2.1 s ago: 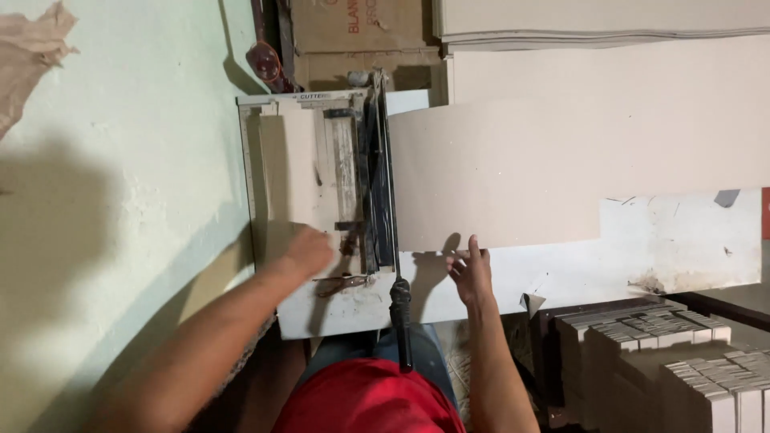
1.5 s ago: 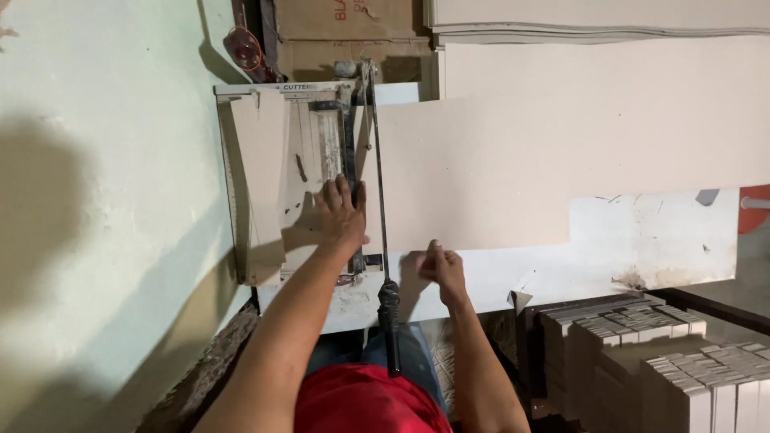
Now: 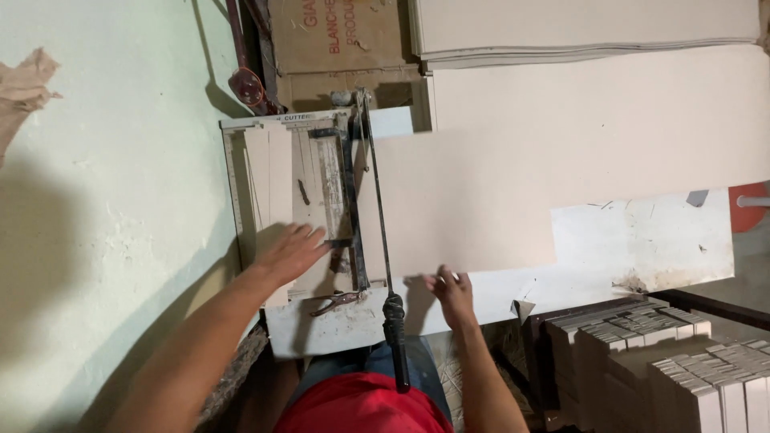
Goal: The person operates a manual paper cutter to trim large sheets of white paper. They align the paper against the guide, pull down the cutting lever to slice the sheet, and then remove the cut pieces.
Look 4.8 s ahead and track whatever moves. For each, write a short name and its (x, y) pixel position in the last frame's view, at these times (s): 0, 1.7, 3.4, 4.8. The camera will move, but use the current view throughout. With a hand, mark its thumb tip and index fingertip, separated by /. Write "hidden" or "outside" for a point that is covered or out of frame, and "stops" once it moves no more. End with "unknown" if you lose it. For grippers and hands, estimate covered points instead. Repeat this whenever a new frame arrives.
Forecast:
narrow paper strip: hidden (330, 201) (280, 197) hidden
narrow paper strip: hidden hidden (344, 200) (282, 197)
left hand: (313, 258)/(321, 249) (352, 281)/(350, 287) (351, 281)/(345, 287) (369, 258)/(362, 200)
right hand: (446, 268)/(448, 271) (444, 263)/(455, 266) (447, 261)/(458, 269) (371, 327)/(397, 288)

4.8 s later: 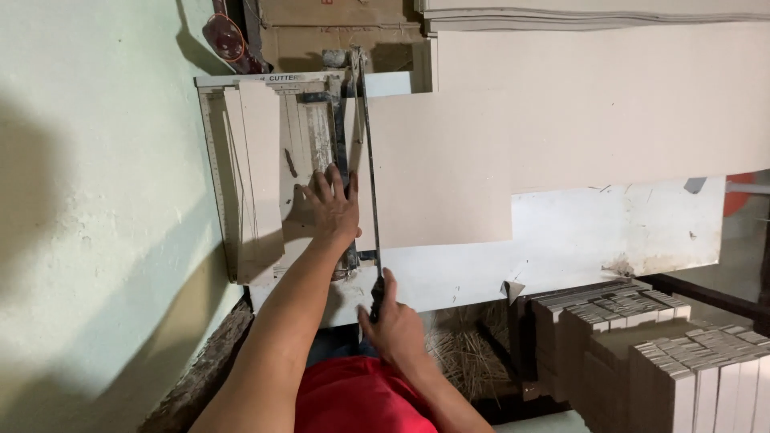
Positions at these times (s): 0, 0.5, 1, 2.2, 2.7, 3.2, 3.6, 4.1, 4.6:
paper cutter lever with black handle: (377, 241) (377, 223) (377, 253) (377, 243) (376, 223) (379, 250) stops
narrow paper strip: hidden (362, 168) (321, 181) (284, 168) (284, 168) (284, 168) hidden hidden hidden
narrow paper strip: hidden hidden hidden hidden (360, 174) (331, 179) (285, 178) (295, 169) (295, 168)
left hand: (359, 234)/(353, 172) (358, 231)/(354, 173) (346, 264)/(341, 269) (361, 231)/(354, 174) (360, 229)/(355, 175) (353, 253)/(345, 267) (294, 217)/(279, 183) (294, 194)/(277, 168) (313, 178)/(279, 155)
right hand: (361, 308)/(389, 268) (376, 296)/(389, 263) (435, 245)/(442, 249) (369, 312)/(392, 272) (377, 303)/(391, 267) (379, 323)/(393, 285) (408, 308)/(412, 283) (438, 291)/(449, 272) (441, 290)/(449, 273)

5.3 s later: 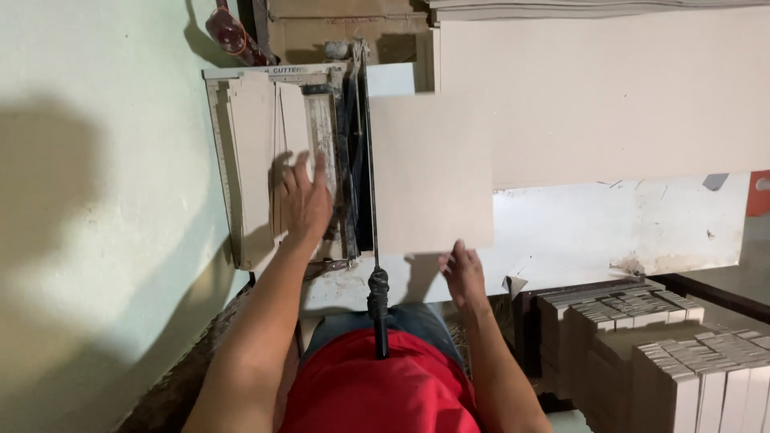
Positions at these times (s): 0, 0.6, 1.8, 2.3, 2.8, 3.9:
large off-white paper sheet: (432, 173) (412, 162) (422, 163) (425, 174) (397, 165) (399, 170)
narrow paper strip: hidden hidden (361, 161) (300, 173) (294, 164) (294, 164)
left hand: (323, 187)/(321, 155) (363, 223)/(353, 171) (341, 203)/(349, 205) (277, 244)/(274, 246) (366, 228)/(355, 174) (359, 227)/(371, 201)
right hand: (457, 239)/(458, 253) (430, 228)/(428, 239) (380, 295)/(399, 265) (442, 233)/(439, 243) (408, 229)/(397, 247) (360, 302)/(390, 264)

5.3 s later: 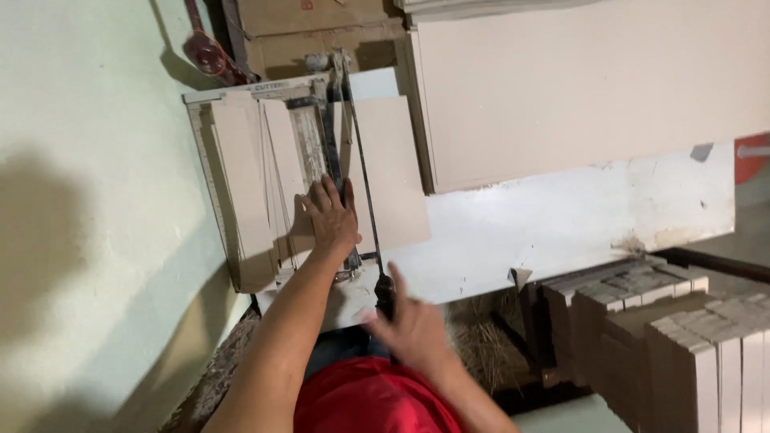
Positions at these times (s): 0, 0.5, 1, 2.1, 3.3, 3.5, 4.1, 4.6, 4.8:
large off-white paper sheet: (383, 173) (383, 173) (390, 167) (367, 168) (382, 164) (382, 166) (382, 173) (361, 169) (361, 166)
narrow paper strip: hidden (350, 175) (298, 189) (284, 174) (284, 174) (284, 174) hidden hidden hidden
narrow paper strip: hidden hidden hidden hidden (350, 168) (348, 178) (289, 182) stops
left hand: (358, 238)/(346, 185) (363, 235)/(357, 187) (334, 269)/(333, 273) (352, 232)/(337, 185) (362, 236)/(363, 196) (359, 253)/(361, 245) (279, 254)/(277, 259) (362, 232)/(345, 184) (356, 228)/(336, 182)
right hand: (371, 297)/(390, 260) (376, 309)/(399, 266) (392, 231)/(432, 199) (399, 221)/(410, 203) (375, 286)/(387, 265) (389, 217)/(413, 209) (405, 214)/(407, 202) (383, 207)/(382, 203) (392, 220)/(396, 209)

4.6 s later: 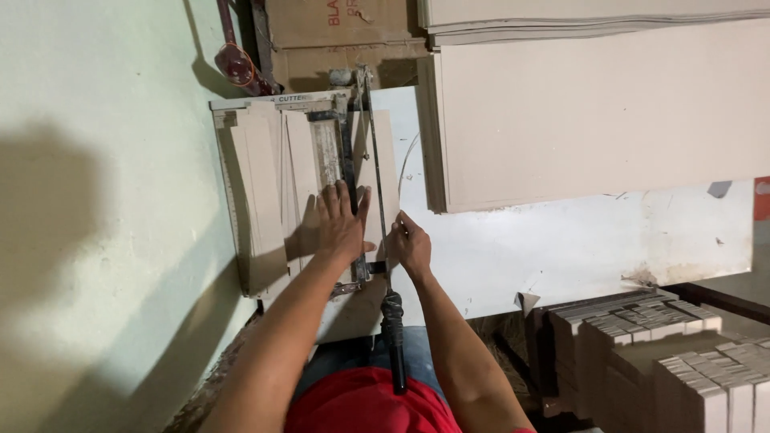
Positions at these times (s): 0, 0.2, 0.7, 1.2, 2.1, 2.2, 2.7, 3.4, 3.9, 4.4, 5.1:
paper cutter lever with black handle: (386, 267) (386, 267) (387, 242) (388, 265) (388, 265) (388, 265) (388, 265) (388, 265) (383, 243) (381, 266) (389, 265)
large off-white paper sheet: (377, 184) (377, 182) (399, 190) (397, 180) (400, 182) (396, 180) (370, 190) (368, 188) (363, 188) (363, 198) (289, 279)
narrow paper strip: hidden hidden (371, 191) (357, 202) (306, 193) stops
left hand: (373, 246)/(360, 198) (367, 242)/(352, 196) (370, 243)/(363, 188) (357, 265)/(357, 265) (291, 259)/(291, 260) (292, 258)/(292, 258) (320, 258)/(325, 255) (362, 243)/(355, 192) (363, 245)/(357, 188) (367, 256)/(376, 238) (251, 267)/(250, 261)
right hand: (396, 223)/(394, 219) (404, 237)/(408, 226) (389, 312)/(400, 280) (398, 248)/(409, 251) (394, 249)/(413, 230) (394, 247)/(412, 229) (386, 245)/(384, 241) (376, 224)/(375, 220) (379, 312)/(394, 280) (371, 347)/(389, 294) (431, 358)/(439, 311)

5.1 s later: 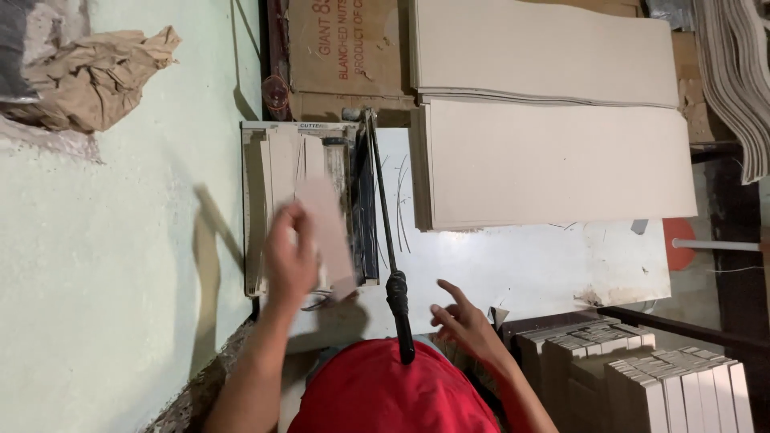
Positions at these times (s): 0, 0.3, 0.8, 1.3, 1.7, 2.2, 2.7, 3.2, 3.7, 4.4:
large off-white paper sheet: (327, 238) (284, 200) (285, 196) (279, 201) stops
large off-white paper sheet: (562, 164) (562, 164) (562, 164) (562, 164) (573, 159) (584, 161) (610, 170) (551, 217) (533, 190) (520, 181)
left hand: (306, 218)/(305, 214) (266, 163)/(248, 147) (290, 211)/(270, 178) (420, 189)/(411, 163) (465, 210)/(442, 192) (460, 192)/(435, 185) (512, 206)/(506, 201) (349, 285)/(342, 274) (378, 244)/(368, 212) (362, 241)/(364, 194)
right hand: (434, 309)/(436, 282) (459, 327)/(464, 309) (482, 372)/(488, 366) (483, 283)/(486, 276) (509, 212)/(506, 213) (512, 209)/(509, 207) (560, 220)/(553, 238) (449, 271)/(450, 282) (435, 251)/(426, 261) (371, 312)/(398, 273)

